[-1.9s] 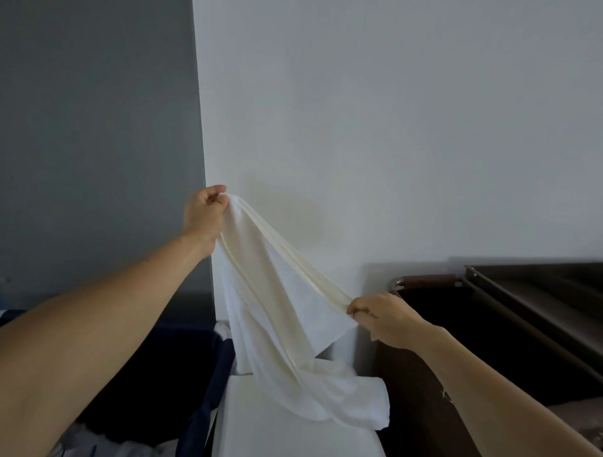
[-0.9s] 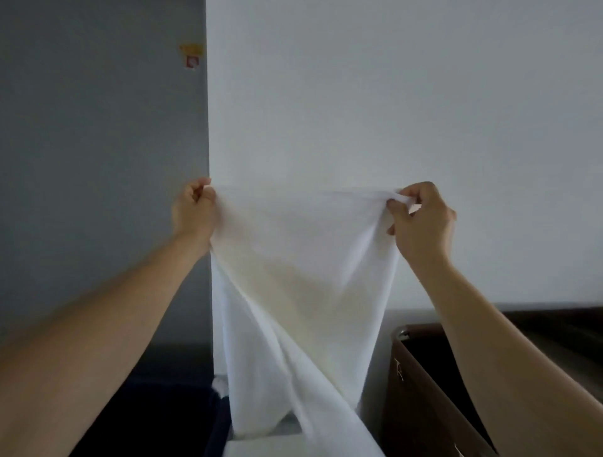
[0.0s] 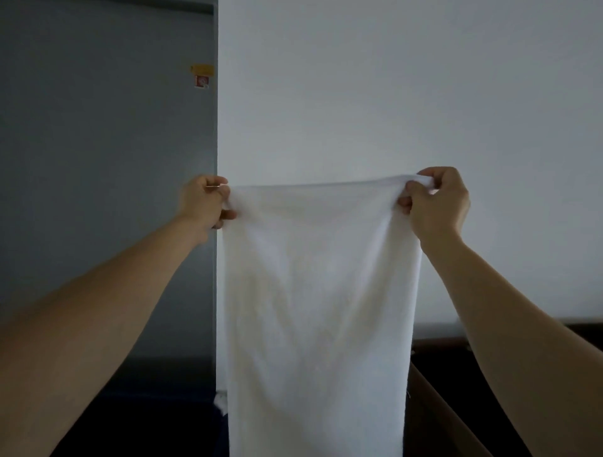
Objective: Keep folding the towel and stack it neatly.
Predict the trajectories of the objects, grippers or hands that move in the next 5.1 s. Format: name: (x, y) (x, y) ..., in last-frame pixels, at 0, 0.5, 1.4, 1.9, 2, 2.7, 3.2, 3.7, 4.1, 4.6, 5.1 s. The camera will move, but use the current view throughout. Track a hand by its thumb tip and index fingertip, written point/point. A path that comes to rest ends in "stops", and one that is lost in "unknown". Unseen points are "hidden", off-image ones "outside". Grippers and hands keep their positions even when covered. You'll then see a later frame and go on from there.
white towel: (318, 316) (313, 340) (325, 296) (322, 320) (317, 325) (327, 268) outside outside outside outside outside
left hand: (223, 188)/(227, 186) (232, 241)/(224, 233) (226, 150)/(225, 144) (232, 202)/(233, 196) (235, 216)/(236, 211) (226, 157)/(225, 147) (158, 344)/(161, 326) outside outside outside outside
right hand: (418, 191)/(422, 178) (392, 242)/(394, 235) (430, 154)/(439, 150) (405, 203)/(412, 198) (396, 217)/(401, 212) (418, 166)/(426, 159) (491, 344)/(514, 346) outside outside outside outside

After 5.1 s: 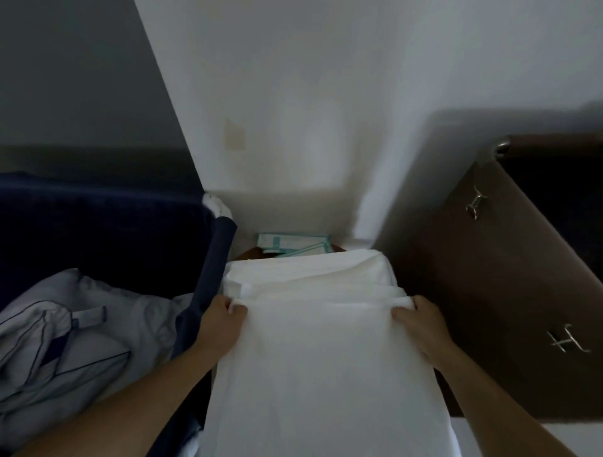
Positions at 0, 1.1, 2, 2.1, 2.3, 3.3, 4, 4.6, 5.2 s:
white towel: (325, 377) (325, 372) (323, 382) (324, 381) (322, 378) (329, 369) (329, 371) (327, 299) (313, 324)
left hand: (237, 306)/(236, 309) (256, 292)/(252, 265) (259, 319)/(231, 289) (258, 320)/(227, 294) (269, 328)/(230, 308) (239, 437)/(221, 429) (242, 456)/outside (220, 318)/(219, 309) (225, 407)/(221, 408)
right hand: (394, 312)/(399, 312) (393, 296)/(396, 289) (393, 299)/(396, 304) (390, 305)/(391, 296) (380, 329)/(381, 300) outside/(416, 443) (408, 442)/(421, 435) (442, 289)/(449, 266) (392, 369)/(403, 358)

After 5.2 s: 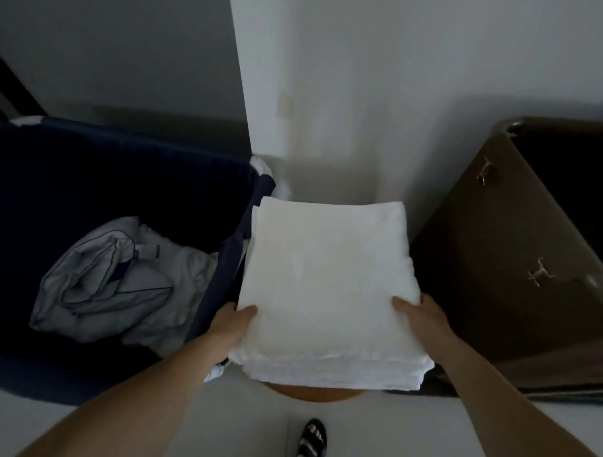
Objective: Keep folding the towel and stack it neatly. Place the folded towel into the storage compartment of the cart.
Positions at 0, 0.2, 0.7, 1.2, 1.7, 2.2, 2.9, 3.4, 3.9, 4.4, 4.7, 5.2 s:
white towel: (183, 300) (183, 300) (183, 300) (183, 300) (183, 300) (183, 300) (183, 300) (183, 300) (195, 291) (129, 229) (75, 165) (27, 47)
left hand: (254, 308)/(249, 313) (254, 299)/(245, 304) (255, 307)/(241, 307) (320, 340)/(307, 291) (308, 328)/(288, 284) (245, 268)/(225, 237) (100, 244)/(100, 230) (148, 285)/(149, 277) (150, 282)/(150, 274) (138, 253)/(137, 224) (131, 183)/(132, 160) outside
right hand: (392, 300)/(403, 298) (400, 293)/(412, 302) (405, 305)/(419, 315) (338, 334)/(355, 302) (357, 311)/(377, 281) (292, 270)/(308, 237) (147, 261)/(169, 239) (173, 276)/(197, 258) (186, 275)/(196, 274) (138, 220)/(139, 223) (87, 117)/(93, 121) (76, 100)/(144, 29)

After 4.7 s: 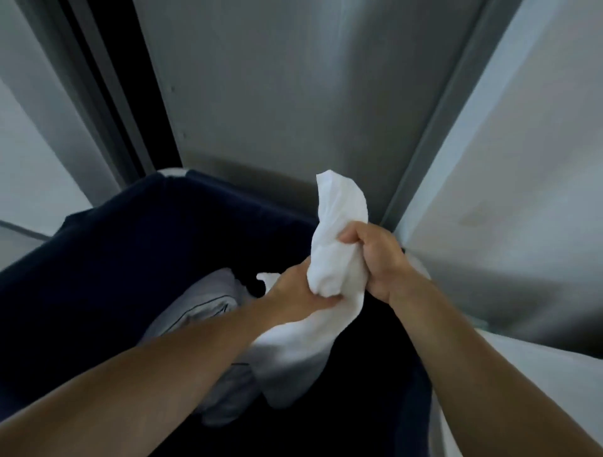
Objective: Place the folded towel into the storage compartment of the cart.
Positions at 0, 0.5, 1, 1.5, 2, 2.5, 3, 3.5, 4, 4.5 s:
white towel: (322, 297) outside hidden outside outside hidden outside hidden hidden hidden
left hand: (339, 301)/(330, 266) outside/(578, 126) unknown
right hand: (339, 238)/(329, 236) (557, 344)/(558, 210) outside outside outside outside outside outside unknown

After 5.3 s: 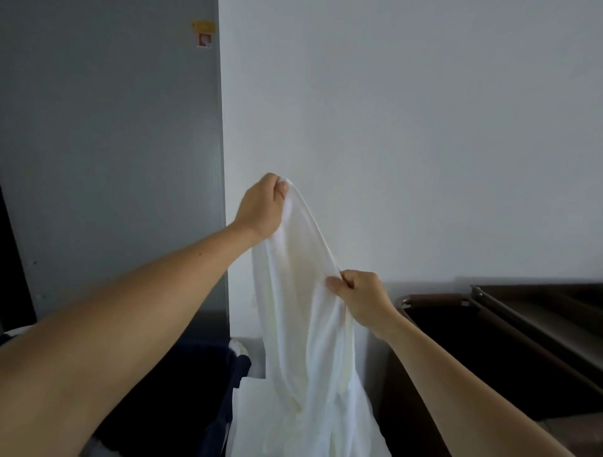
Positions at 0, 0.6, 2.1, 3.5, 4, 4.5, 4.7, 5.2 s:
white towel: (306, 325) (306, 333) (321, 287) (324, 362) (323, 365) (309, 349) (307, 347) (297, 348)
left hand: (280, 180)/(279, 196) (288, 180)/(286, 195) (216, 150)/(219, 164) (320, 274)/(321, 266) (319, 269)/(322, 273) (309, 228)/(315, 233) (296, 223)/(301, 227) (282, 224)/(289, 227)
right hand: (329, 282)/(352, 296) (326, 316)/(312, 312) (393, 232)/(387, 224) (327, 280)/(334, 278) (335, 289)/(333, 279) (321, 286)/(330, 282) (316, 317)/(329, 319) (332, 353)/(322, 368)

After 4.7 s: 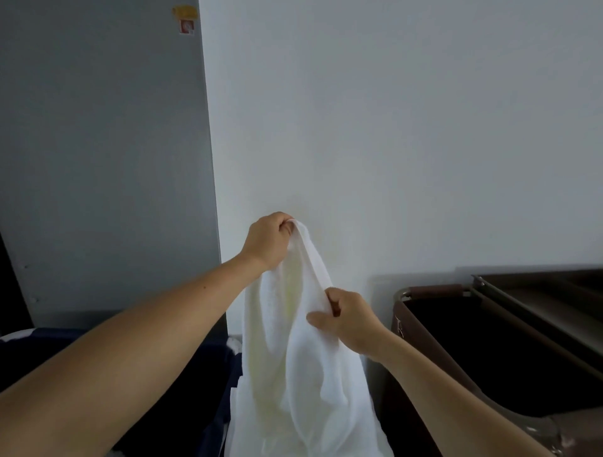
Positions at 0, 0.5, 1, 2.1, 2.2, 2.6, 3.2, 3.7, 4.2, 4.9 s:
white towel: (300, 349) (290, 350) (304, 365) (306, 352) (303, 354) (300, 356) (294, 356) (306, 351) (318, 369) (326, 397)
left hand: (285, 218)/(291, 222) (271, 220)/(279, 222) (305, 243)/(313, 245) (276, 231)/(283, 238) (264, 230)/(270, 237) (242, 238)/(246, 247) (237, 240)/(241, 248) (242, 245)/(247, 249) (297, 260)/(292, 278) (324, 276)/(327, 281)
right hand: (308, 316)/(323, 319) (326, 354)/(317, 370) (326, 266)/(335, 263) (384, 301)/(380, 306) (389, 307)/(388, 311) (403, 337)/(400, 327) (392, 347)/(398, 364) (415, 306)/(422, 291) (369, 284)/(375, 284) (339, 283)/(331, 294)

